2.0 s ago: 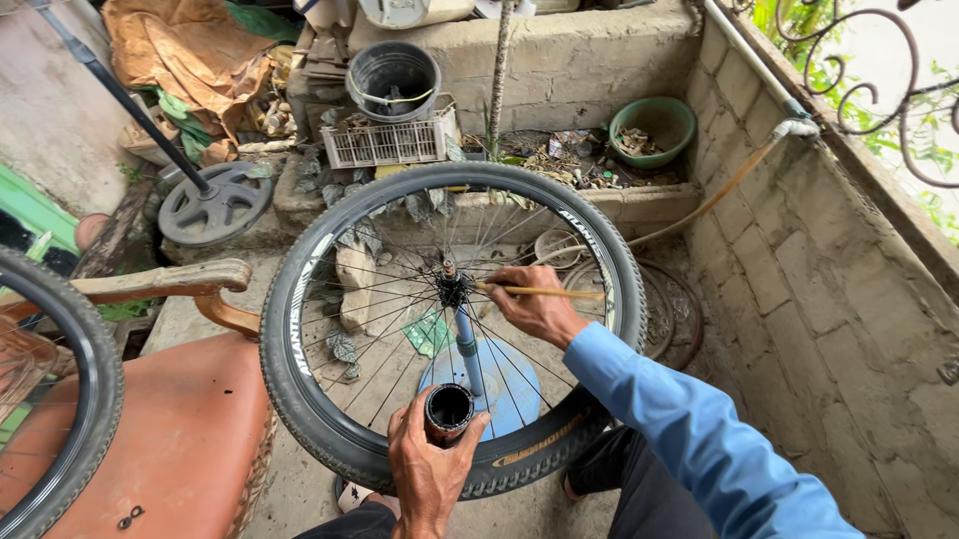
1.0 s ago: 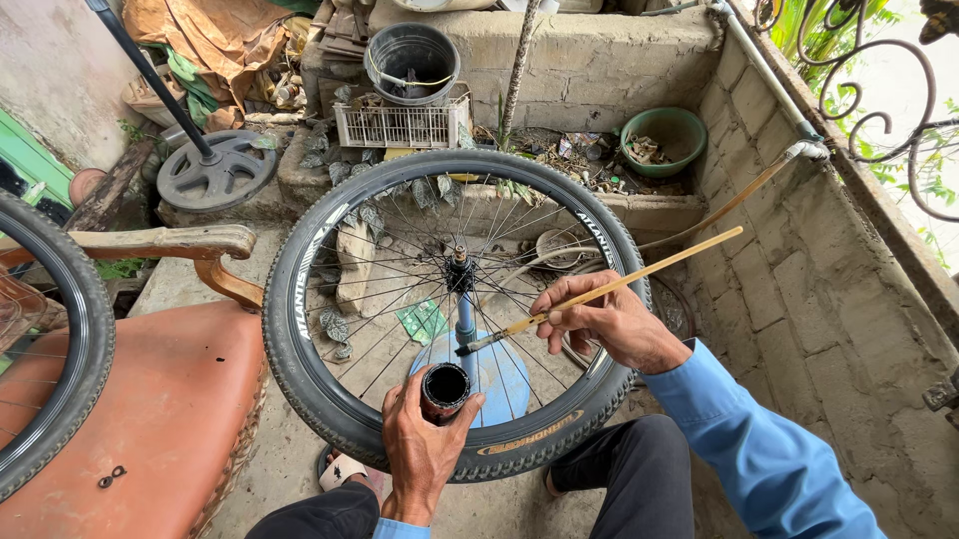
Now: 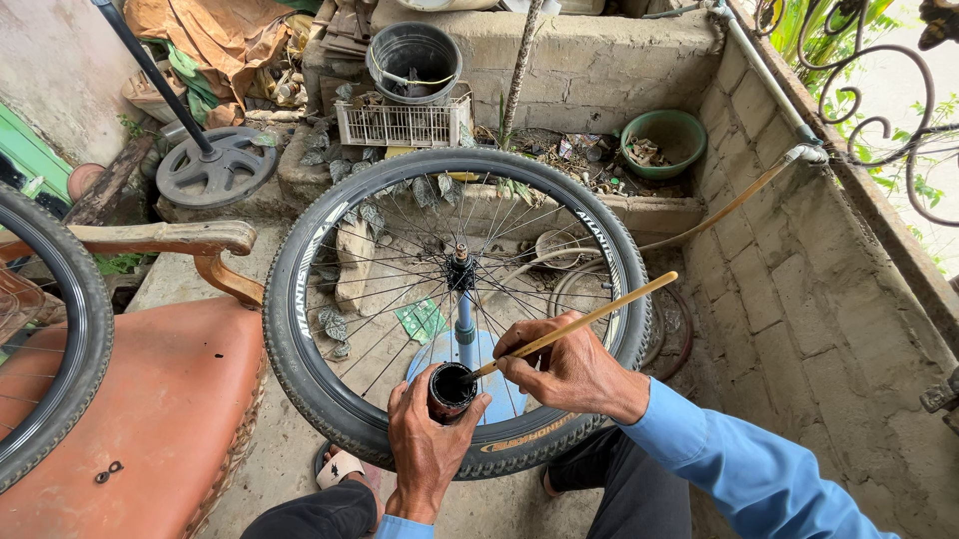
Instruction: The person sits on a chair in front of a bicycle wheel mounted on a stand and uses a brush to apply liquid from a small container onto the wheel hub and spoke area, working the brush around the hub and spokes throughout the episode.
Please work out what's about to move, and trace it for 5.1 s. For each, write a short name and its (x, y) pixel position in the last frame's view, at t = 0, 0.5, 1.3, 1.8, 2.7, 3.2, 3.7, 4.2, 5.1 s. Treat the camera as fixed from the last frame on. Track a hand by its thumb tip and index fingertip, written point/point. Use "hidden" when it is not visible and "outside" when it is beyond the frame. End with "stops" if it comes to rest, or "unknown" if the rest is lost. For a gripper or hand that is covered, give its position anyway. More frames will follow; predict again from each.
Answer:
long wooden-handled paintbrush: (569, 328) (576, 326) (590, 265) (566, 262) (544, 292) (543, 295) (550, 287) (549, 285) (544, 275)
small can of black liquid: (451, 391) (450, 392) (421, 390) (424, 391) (418, 391) (431, 363) stops
left hand: (488, 403)/(446, 371) (486, 404)/(446, 374) (457, 397)/(405, 366) (460, 398)/(414, 370) (455, 397)/(406, 369) (467, 374)/(419, 345) (459, 373)/(418, 348) (456, 372)/(414, 348) (460, 373)/(413, 343)
right hand: (507, 363)/(498, 361) (510, 363)/(502, 356) (530, 257)/(531, 250) (513, 252)/(513, 250) (499, 279)/(496, 271) (500, 283)/(495, 274) (504, 277)/(500, 267) (503, 270)/(502, 259) (500, 270)/(498, 257)

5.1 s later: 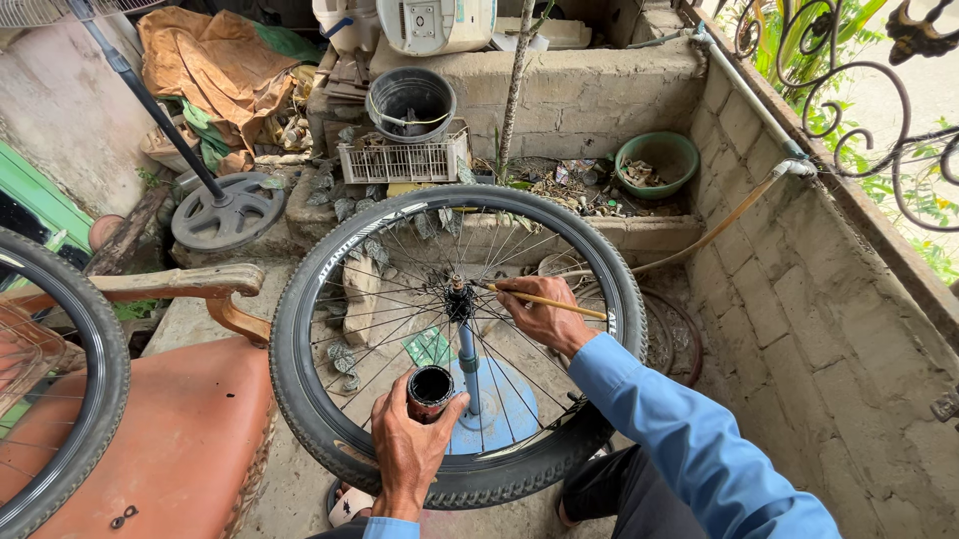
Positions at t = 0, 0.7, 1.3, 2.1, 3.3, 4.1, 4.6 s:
long wooden-handled paintbrush: (542, 301) (540, 317) (544, 292) (550, 302) (535, 294) (542, 285) (551, 321)
small can of black liquid: (430, 392) (429, 394) (436, 375) (431, 366) (452, 386) (445, 388) (444, 387)
left hand: (465, 402)/(418, 374) (463, 402)/(417, 374) (470, 385)/(422, 358) (462, 375)/(421, 351) (484, 393)/(444, 366) (477, 394)/(439, 370) (476, 394)/(438, 374)
right hand: (499, 298)/(497, 285) (499, 313)/(495, 302) (504, 293)/(501, 285) (506, 301)/(502, 293) (506, 298)/(502, 295) (506, 294)/(500, 288) (509, 320)/(499, 312)

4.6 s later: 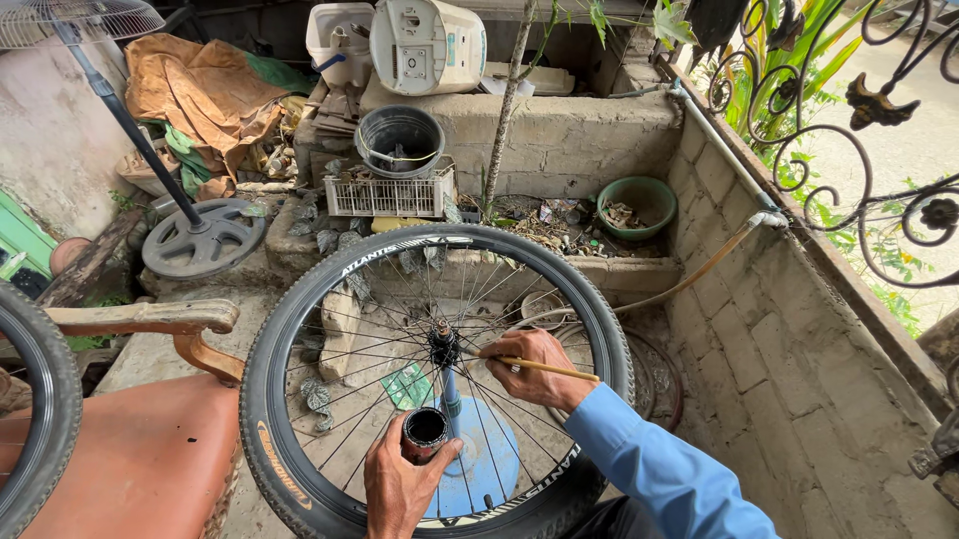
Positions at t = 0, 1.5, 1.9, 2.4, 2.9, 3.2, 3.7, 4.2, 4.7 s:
long wooden-handled paintbrush: (536, 367) (537, 388) (561, 387) (558, 368) (540, 385) (535, 364) (519, 348) (499, 313) (532, 334)
small can of black liquid: (424, 434) (439, 435) (434, 434) (405, 444) stops
left hand: (457, 442)/(418, 421) (474, 452)/(433, 408) (471, 449)/(430, 412) (441, 453)/(396, 426) stops
right hand: (494, 365)/(484, 356) (481, 419)/(475, 410) (497, 405)/(489, 405) (497, 360)/(491, 347) (486, 373)/(481, 362) (482, 359)/(478, 355) (478, 354)/(473, 347) (463, 339)/(457, 332) (497, 360)/(490, 356)

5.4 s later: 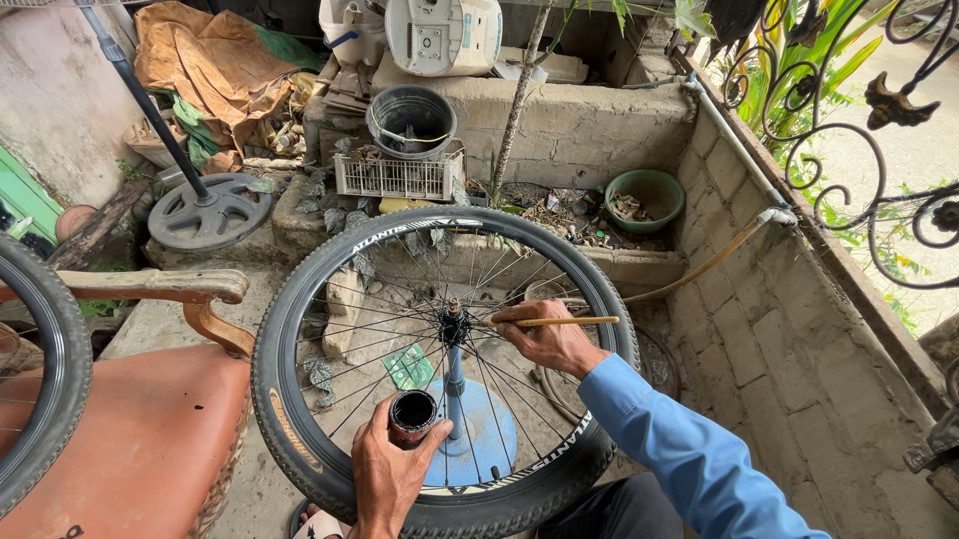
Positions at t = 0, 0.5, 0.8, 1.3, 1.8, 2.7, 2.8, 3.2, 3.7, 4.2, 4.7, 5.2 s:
long wooden-handled paintbrush: (548, 320) (553, 333) (551, 333) (529, 356) (524, 351) (531, 345) (536, 342) (527, 354) (514, 369) (516, 364) (518, 372) (511, 369)
right hand: (503, 331)/(495, 321) (506, 340)/(497, 329) (505, 340)/(495, 331) (480, 352)/(475, 342) (484, 367)/(474, 358) (484, 345)/(480, 347) (487, 341)/(484, 343) (488, 352)/(486, 348) (481, 375)/(474, 368) (482, 371)/(477, 367) (484, 371)/(479, 363) (472, 369)/(467, 360)

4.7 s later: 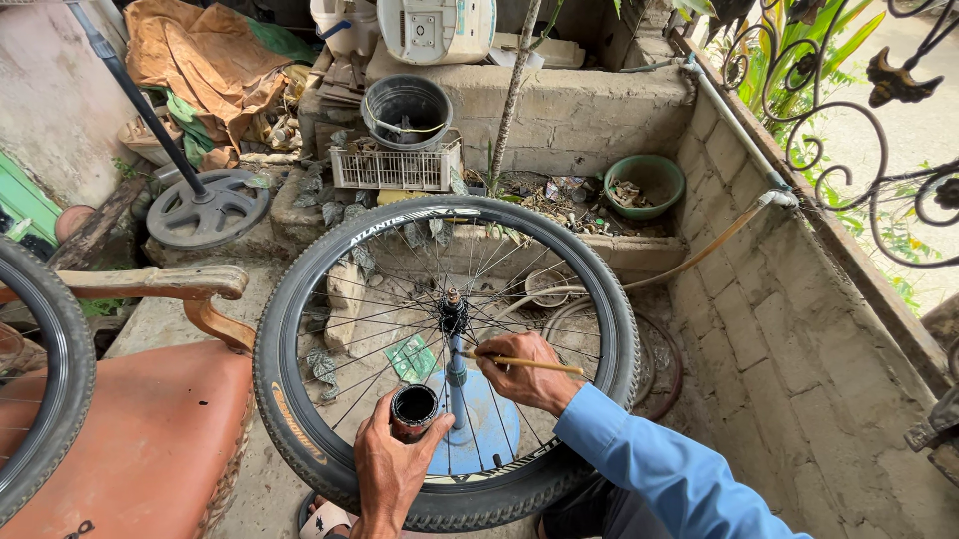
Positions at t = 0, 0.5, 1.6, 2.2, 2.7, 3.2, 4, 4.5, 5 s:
long wooden-handled paintbrush: (518, 361) (511, 358) (480, 356) (483, 353) (487, 354) (527, 335) (525, 368) (527, 368) (598, 333)
right hand: (484, 360)/(479, 353) (472, 359)/(467, 350) (452, 359)/(444, 354) (450, 364)/(443, 355) (456, 355)/(448, 348) (474, 335)/(466, 328) (492, 373)/(481, 362) (493, 369)/(483, 361) (549, 336)/(539, 324)

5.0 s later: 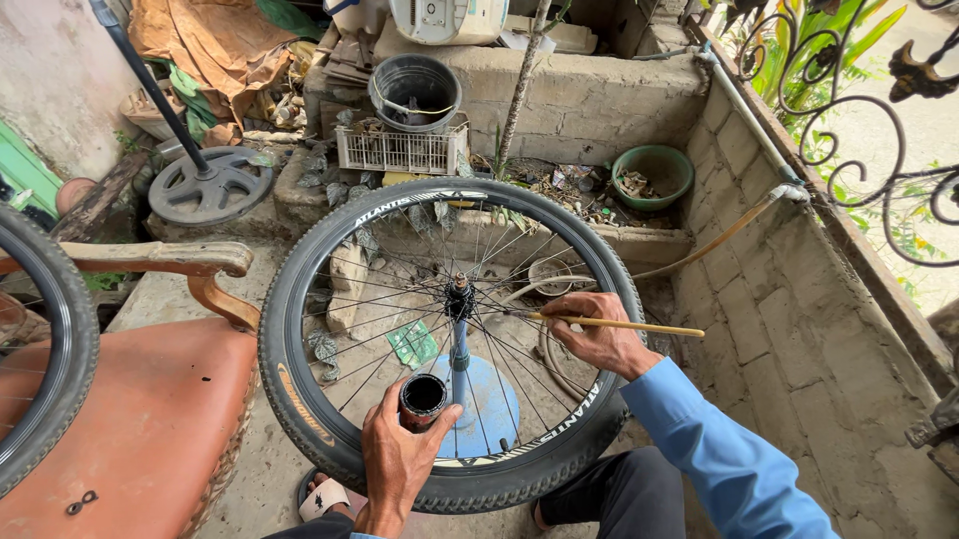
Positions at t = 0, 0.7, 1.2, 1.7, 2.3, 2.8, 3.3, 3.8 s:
long wooden-handled paintbrush: (604, 322) (567, 362) (580, 334) (611, 335) (629, 427) (620, 491) (621, 490) (608, 391)
small can of black liquid: (423, 401) (410, 400) (407, 400) (397, 400) (389, 438) (391, 451) (380, 445) (391, 441)
left hand: (455, 412)/(413, 381) (446, 410)/(404, 383) (443, 409)/(402, 382) (432, 409)/(396, 390) (428, 436)/(384, 413) (432, 450)/(397, 428) (420, 446)/(388, 428) (431, 444)/(390, 423)
right hand: (554, 324)/(545, 312) (531, 360)/(519, 348) (539, 347)/(531, 336) (557, 324)/(549, 313) (556, 389)/(552, 375) (559, 446)/(549, 434) (559, 446)/(550, 432) (552, 362)/(550, 349)

